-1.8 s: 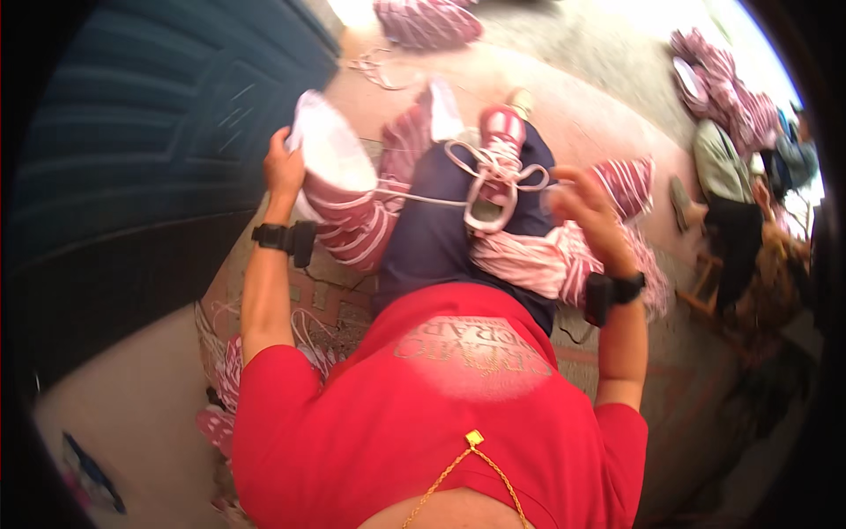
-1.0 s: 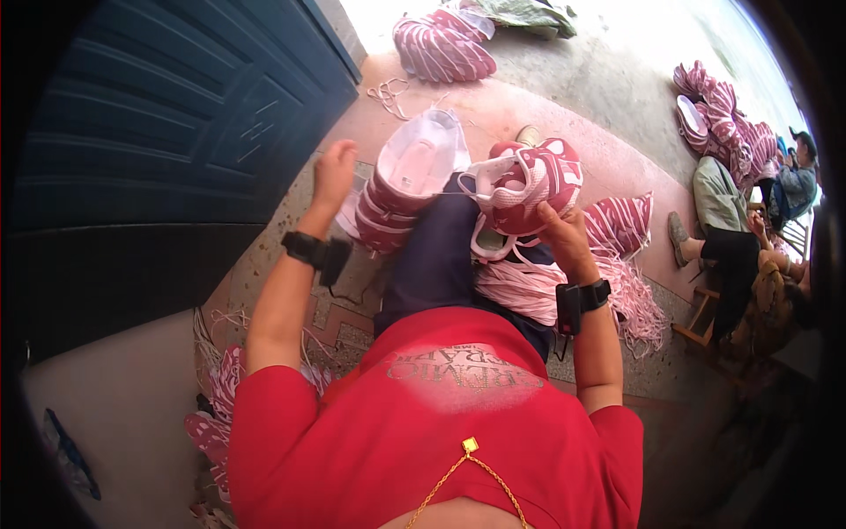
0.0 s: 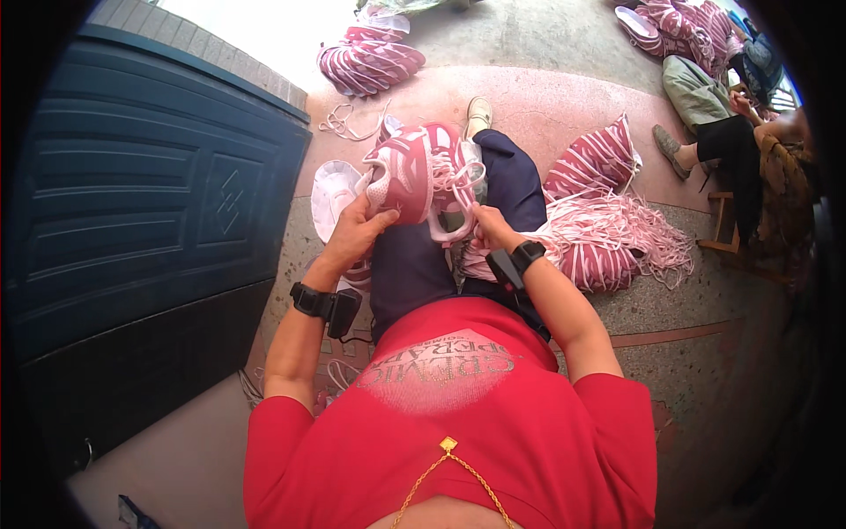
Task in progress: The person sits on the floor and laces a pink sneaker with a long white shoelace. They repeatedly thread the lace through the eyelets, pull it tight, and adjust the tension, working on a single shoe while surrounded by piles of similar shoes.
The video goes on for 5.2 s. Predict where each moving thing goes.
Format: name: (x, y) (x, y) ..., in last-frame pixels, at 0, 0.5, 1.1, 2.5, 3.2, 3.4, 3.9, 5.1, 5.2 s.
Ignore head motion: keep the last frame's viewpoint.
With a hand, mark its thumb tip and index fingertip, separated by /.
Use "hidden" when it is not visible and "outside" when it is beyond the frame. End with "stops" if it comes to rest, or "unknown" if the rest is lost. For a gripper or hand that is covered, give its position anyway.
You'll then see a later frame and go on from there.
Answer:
pink sneaker upper with white stripes: (407, 172) (448, 179) stops
left hand: (396, 211)/(395, 194) (430, 238)/(434, 210) (442, 233)/(460, 218) (434, 206)/(429, 199) (438, 166)/(435, 153) (437, 165)/(434, 151) (435, 159)/(436, 139) (158, 224)/(162, 222) (142, 243)/(145, 240)
right hand: (472, 203)/(472, 217) (489, 186)/(476, 198) (656, 150)/(649, 142) (476, 205)/(478, 186) (465, 164)/(467, 165) (463, 163)/(465, 164) (456, 167)/(455, 163) (686, 179)/(678, 174) (724, 188)/(717, 182)

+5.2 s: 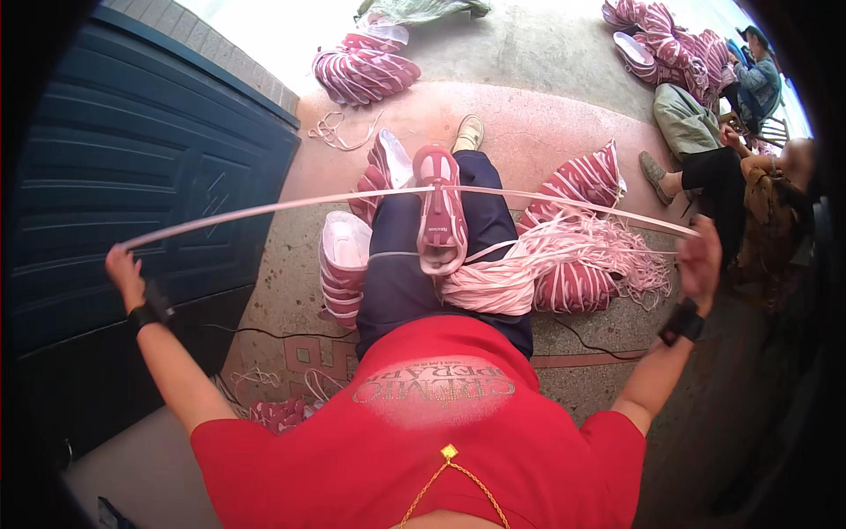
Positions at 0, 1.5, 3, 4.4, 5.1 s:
long pinkish-white shoelace: (434, 189) (453, 180) (443, 185) stops
left hand: (119, 246)/(122, 242) (448, 186)/(450, 191) (405, 207)/(401, 215) (435, 196)/(429, 184) (426, 194)/(432, 184)
right hand: (706, 227)/(699, 221) (460, 187)/(460, 187) (419, 246)/(421, 238) (449, 180)/(449, 195) (436, 197)/(438, 198)

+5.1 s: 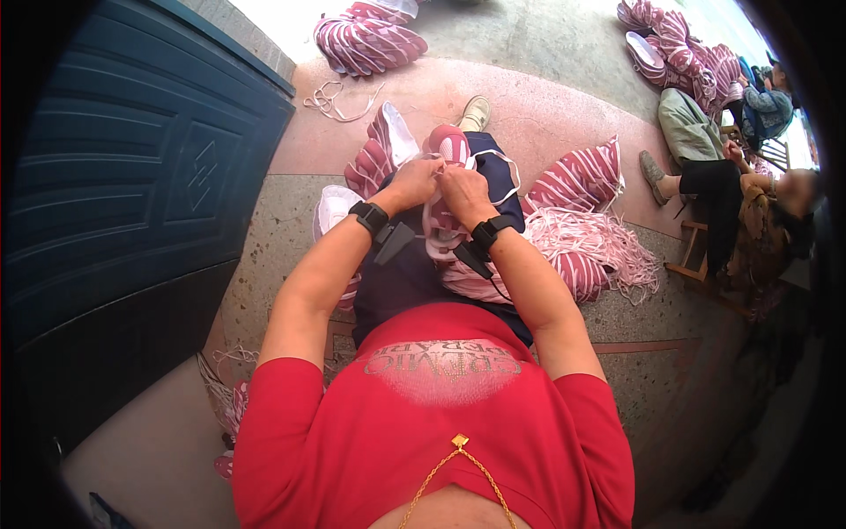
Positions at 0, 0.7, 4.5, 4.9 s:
long pinkish-white shoelace: (449, 164) (476, 177) (452, 193) (449, 176)
left hand: (437, 175)/(444, 165) (510, 268)/(503, 264) (108, 203)/(105, 212) (310, 135)/(318, 142)
right hand: (447, 179)/(449, 180) (508, 183)/(502, 200) unknown

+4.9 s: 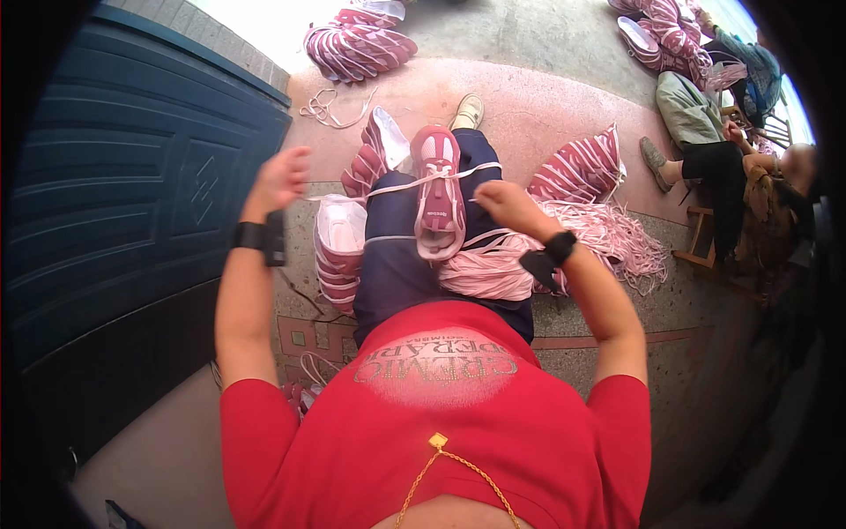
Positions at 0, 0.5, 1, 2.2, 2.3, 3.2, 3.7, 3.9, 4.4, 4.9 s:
long pinkish-white shoelace: (436, 176) (437, 175) (437, 174) (438, 172) (438, 172) (456, 159) (464, 157) (480, 174) (468, 174) (458, 186)
left hand: (299, 146)/(307, 152) (409, 187)/(412, 187) (412, 174)/(408, 176) (426, 180)/(415, 179) (428, 184)/(417, 179) (447, 159)/(437, 156) (457, 154)/(449, 150) (458, 168)/(452, 162) (445, 171)/(437, 163) (445, 154)/(443, 151)
right hand: (479, 196)/(477, 197) (459, 177)/(458, 176) (458, 173)/(463, 170) (451, 189)/(462, 183) (451, 190)/(462, 183) (452, 185)/(451, 182) (539, 126)/(526, 122) unknown

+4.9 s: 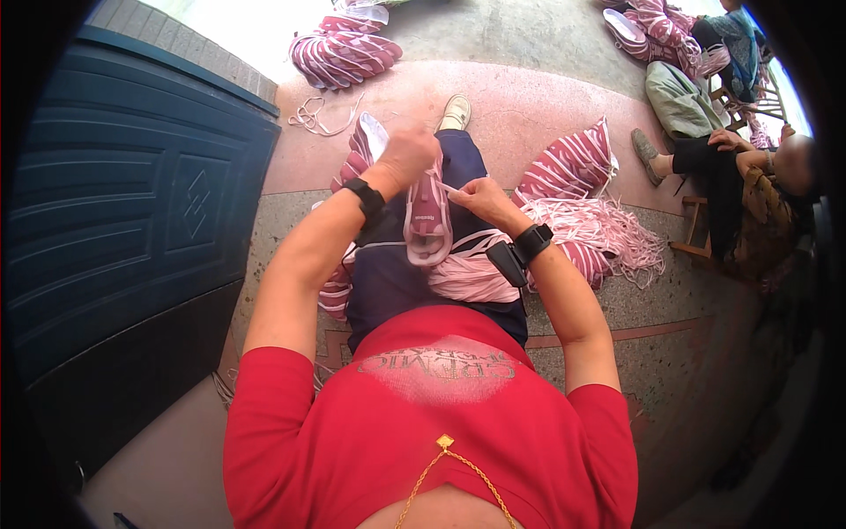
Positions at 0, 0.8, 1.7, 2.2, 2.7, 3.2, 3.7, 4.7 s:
long pinkish-white shoelace: (446, 188) (449, 186) (429, 166) (448, 170) (424, 184) (427, 180) stops
left hand: (430, 157)/(429, 154) (415, 171)/(413, 166) (398, 162)/(396, 159) (428, 164)/(425, 158) (165, 130)/(162, 136) (312, 153)/(323, 161) (398, 190)/(401, 192) (410, 193)/(408, 187)
right hand: (452, 195)/(462, 205) (490, 182)/(498, 192) (416, 185)/(422, 185) unknown

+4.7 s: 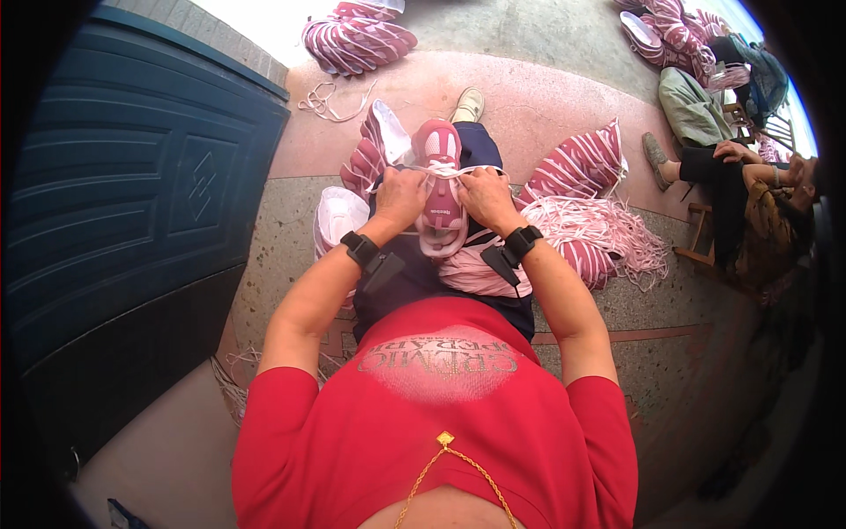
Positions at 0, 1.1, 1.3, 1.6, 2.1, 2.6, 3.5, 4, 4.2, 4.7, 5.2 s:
long pinkish-white shoelace: (443, 171) (479, 176) (465, 178) (463, 177) (451, 179) (464, 187) (429, 165) (445, 166) (476, 179) (442, 181) (442, 176)
left hand: (424, 184)/(422, 178) (458, 169)/(456, 160) (439, 171)/(437, 167) (453, 172)/(451, 170) (435, 162)/(431, 156) (442, 173)/(438, 164) (407, 164)/(411, 152) (429, 166)/(433, 159) (482, 197)/(489, 190) (180, 138)/(176, 142) (420, 183)/(423, 190)

